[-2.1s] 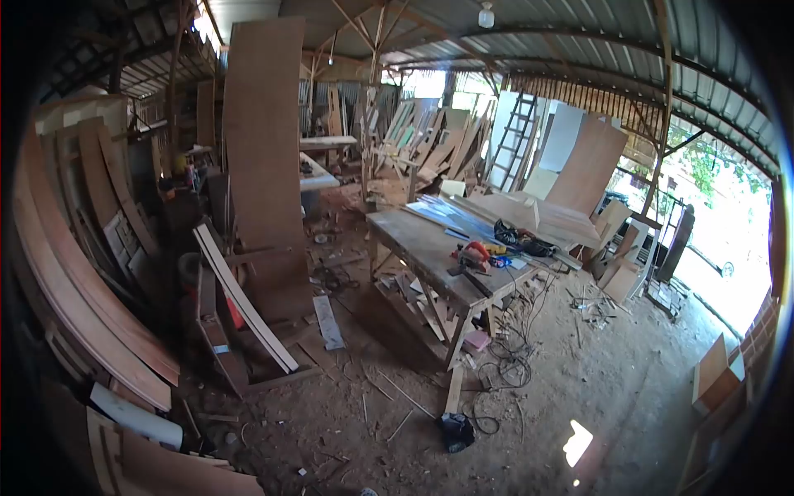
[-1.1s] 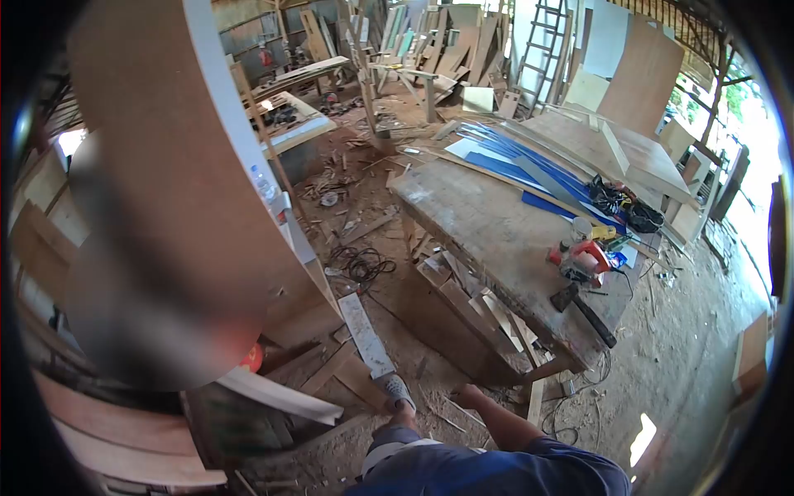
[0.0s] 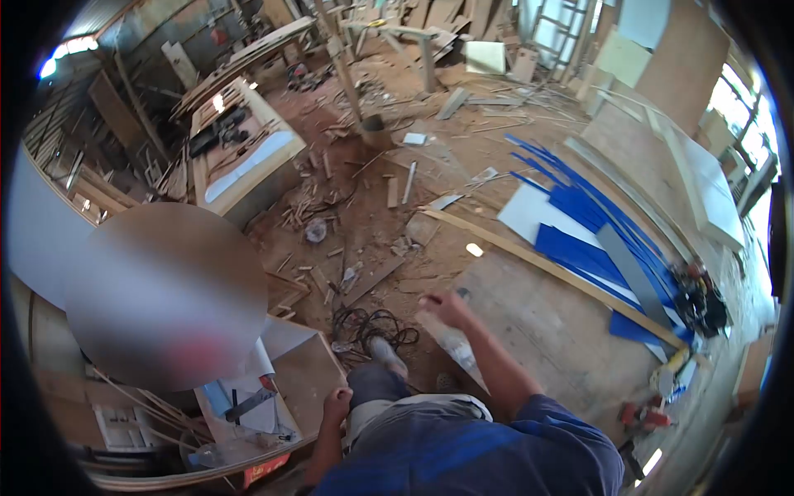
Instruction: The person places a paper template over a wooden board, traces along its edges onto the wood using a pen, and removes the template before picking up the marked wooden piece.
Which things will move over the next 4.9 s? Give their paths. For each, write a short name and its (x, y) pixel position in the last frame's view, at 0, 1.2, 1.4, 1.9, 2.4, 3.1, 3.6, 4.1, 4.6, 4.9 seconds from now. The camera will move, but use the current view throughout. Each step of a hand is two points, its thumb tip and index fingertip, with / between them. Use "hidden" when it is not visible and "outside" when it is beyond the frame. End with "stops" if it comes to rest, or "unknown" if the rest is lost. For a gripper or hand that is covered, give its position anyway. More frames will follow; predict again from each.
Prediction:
left hand: (354, 393)/(352, 393) (303, 235)/(301, 241) (312, 184)/(309, 190) (338, 143)/(336, 151) (362, 83)/(360, 88) (391, 71)/(390, 76) (373, 43)/(372, 46) (375, 57)/(375, 60) (361, 37)/(362, 39) (368, 41)/(369, 44)
right hand: (423, 303)/(423, 300) (378, 162)/(382, 165) (380, 130)/(384, 134) (427, 151)/(427, 153) (439, 114)/(441, 116) (431, 40)/(431, 42) (395, 20)/(395, 22) (378, 20)/(377, 24) stops

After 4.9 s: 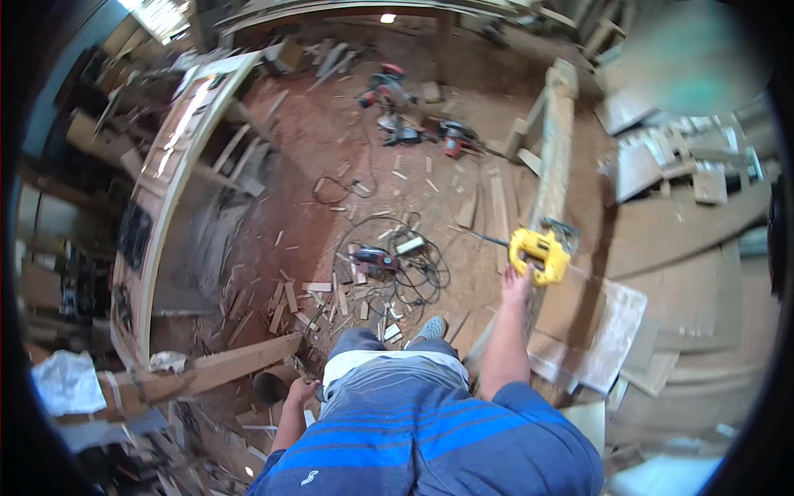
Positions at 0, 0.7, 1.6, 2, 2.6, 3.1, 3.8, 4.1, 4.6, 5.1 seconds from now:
yellow jigsaw: (541, 253) (542, 246) (278, 224) (179, 182) (132, 187) (126, 209) (132, 211) (117, 229) (116, 247) (116, 247)
left hand: (319, 380)/(317, 383) (292, 371)/(293, 373) (216, 313)/(219, 313) (176, 240)/(177, 241) (144, 242)/(144, 245) (137, 294)/(140, 298) (128, 323)/(130, 327) (129, 356)/(131, 359) (137, 375)/(142, 380) (135, 376)/(139, 380)
right hand: (533, 264)/(517, 264) (533, 237)/(533, 236) (287, 220)/(296, 220) (195, 187)/(200, 182) (145, 182)/(149, 183) (139, 210)/(139, 203) (149, 220)/(147, 214) (131, 236)/(132, 229) (130, 336)/(130, 332) (131, 337)/(131, 333)

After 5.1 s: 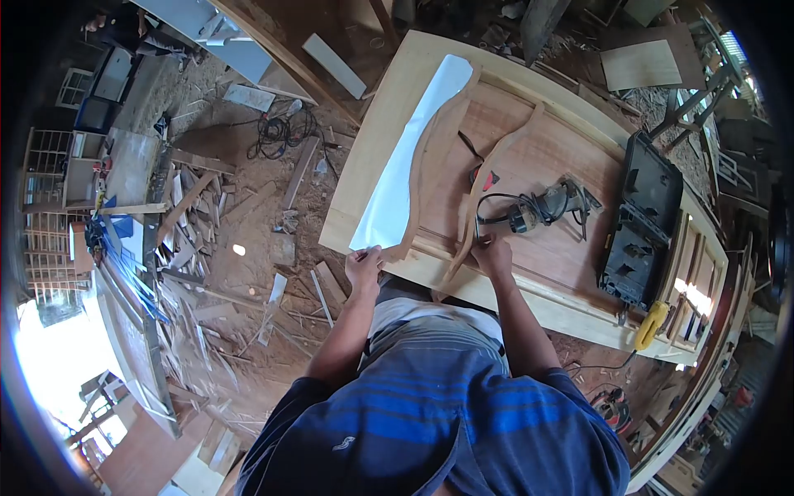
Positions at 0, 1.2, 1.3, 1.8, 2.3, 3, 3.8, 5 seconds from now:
black pen: (478, 233) (418, 230) (417, 230) (417, 231) (414, 233) (413, 232) (413, 233) (395, 269)
left hand: (377, 246)/(368, 250) (374, 249)/(363, 249) (374, 250)/(363, 249) (375, 251)/(364, 250) (374, 255)/(364, 254) (374, 240)/(366, 232) (379, 263)/(388, 239) (350, 166)/(355, 162)
right hand: (478, 247)/(485, 242) (396, 241)/(398, 246) (396, 242)/(398, 247) (398, 243)/(403, 249) (397, 246)/(402, 254) (397, 247)/(407, 254) (399, 248)/(412, 253) (377, 252)/(381, 259)

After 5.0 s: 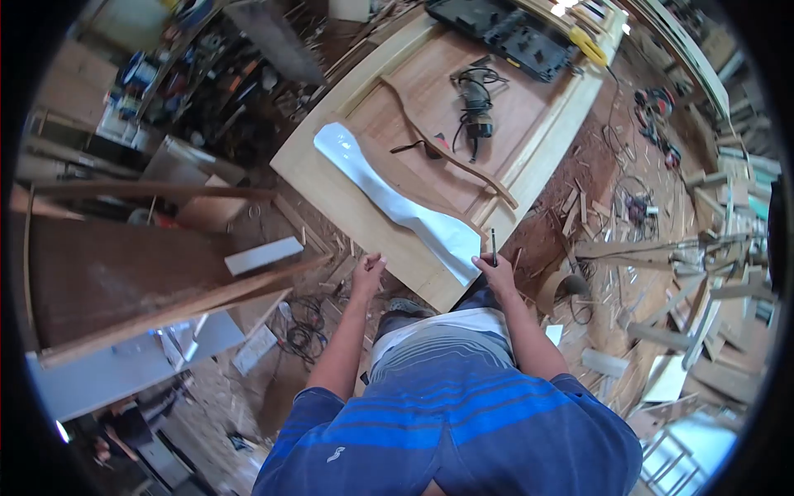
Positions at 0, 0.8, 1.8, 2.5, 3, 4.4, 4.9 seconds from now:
white paper template: (397, 206) (401, 207) (395, 204) (383, 193) stops
left hand: (384, 259)/(380, 255) (396, 219)/(392, 217) (394, 218)/(392, 216) (360, 185)/(360, 185) (347, 174)/(346, 173) stops
right hand: (474, 258)/(479, 258) (474, 258)/(475, 264) (476, 255)/(479, 260) (467, 238)/(482, 253) (467, 240)/(482, 254) (462, 266)/(474, 257) (461, 262)/(474, 257)

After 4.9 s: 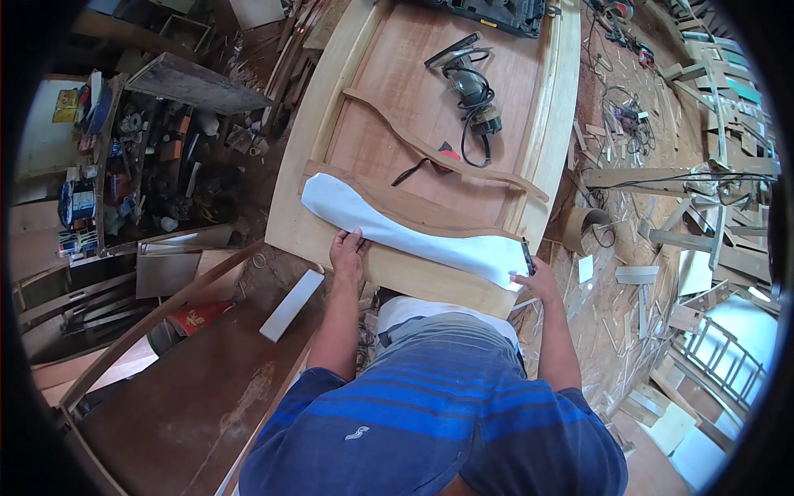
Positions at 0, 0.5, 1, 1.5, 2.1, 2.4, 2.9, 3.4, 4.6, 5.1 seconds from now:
white paper template: (407, 241) (407, 240) (406, 239) (406, 237) (397, 233) (381, 225) (382, 226) stops
black pen: (528, 257) (529, 257) (528, 257) (528, 256) (484, 189) (372, 171) (338, 164) (346, 164) (342, 165) (351, 165)
left hand: (357, 230)/(353, 228) (356, 230)/(352, 228) (356, 230)/(353, 227) (345, 228)/(337, 228) (352, 210)/(330, 188) (351, 211)/(327, 185) (349, 210)/(321, 181) unknown
right hand: (511, 279)/(520, 267) (512, 279)/(521, 269) (513, 279)/(521, 267) (513, 278)/(522, 265) (468, 189)/(465, 192) (356, 177)/(355, 173) (325, 173)/(323, 168) (333, 175)/(331, 171) (333, 176)/(332, 173) (342, 178)/(339, 175)

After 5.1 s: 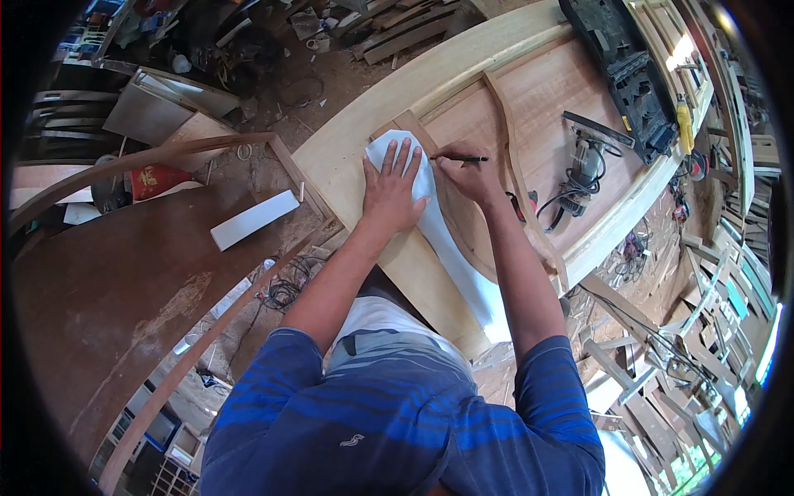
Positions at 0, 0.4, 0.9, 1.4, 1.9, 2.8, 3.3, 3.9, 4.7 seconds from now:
black pen: (460, 157) (463, 161) (464, 166) (467, 178) (469, 185) (471, 192) (471, 194) (473, 202) (502, 275)
left hand: (424, 200)/(417, 149) (425, 200)/(417, 148) (428, 202)/(427, 164) unknown
right hand: (443, 162)/(439, 155) (445, 165)/(441, 159) (447, 168)/(445, 162) (449, 180)/(447, 173) (451, 186)/(448, 179) (453, 195)/(450, 190) (454, 196)/(450, 191) (456, 208)/(451, 201) (493, 259)/(494, 253)

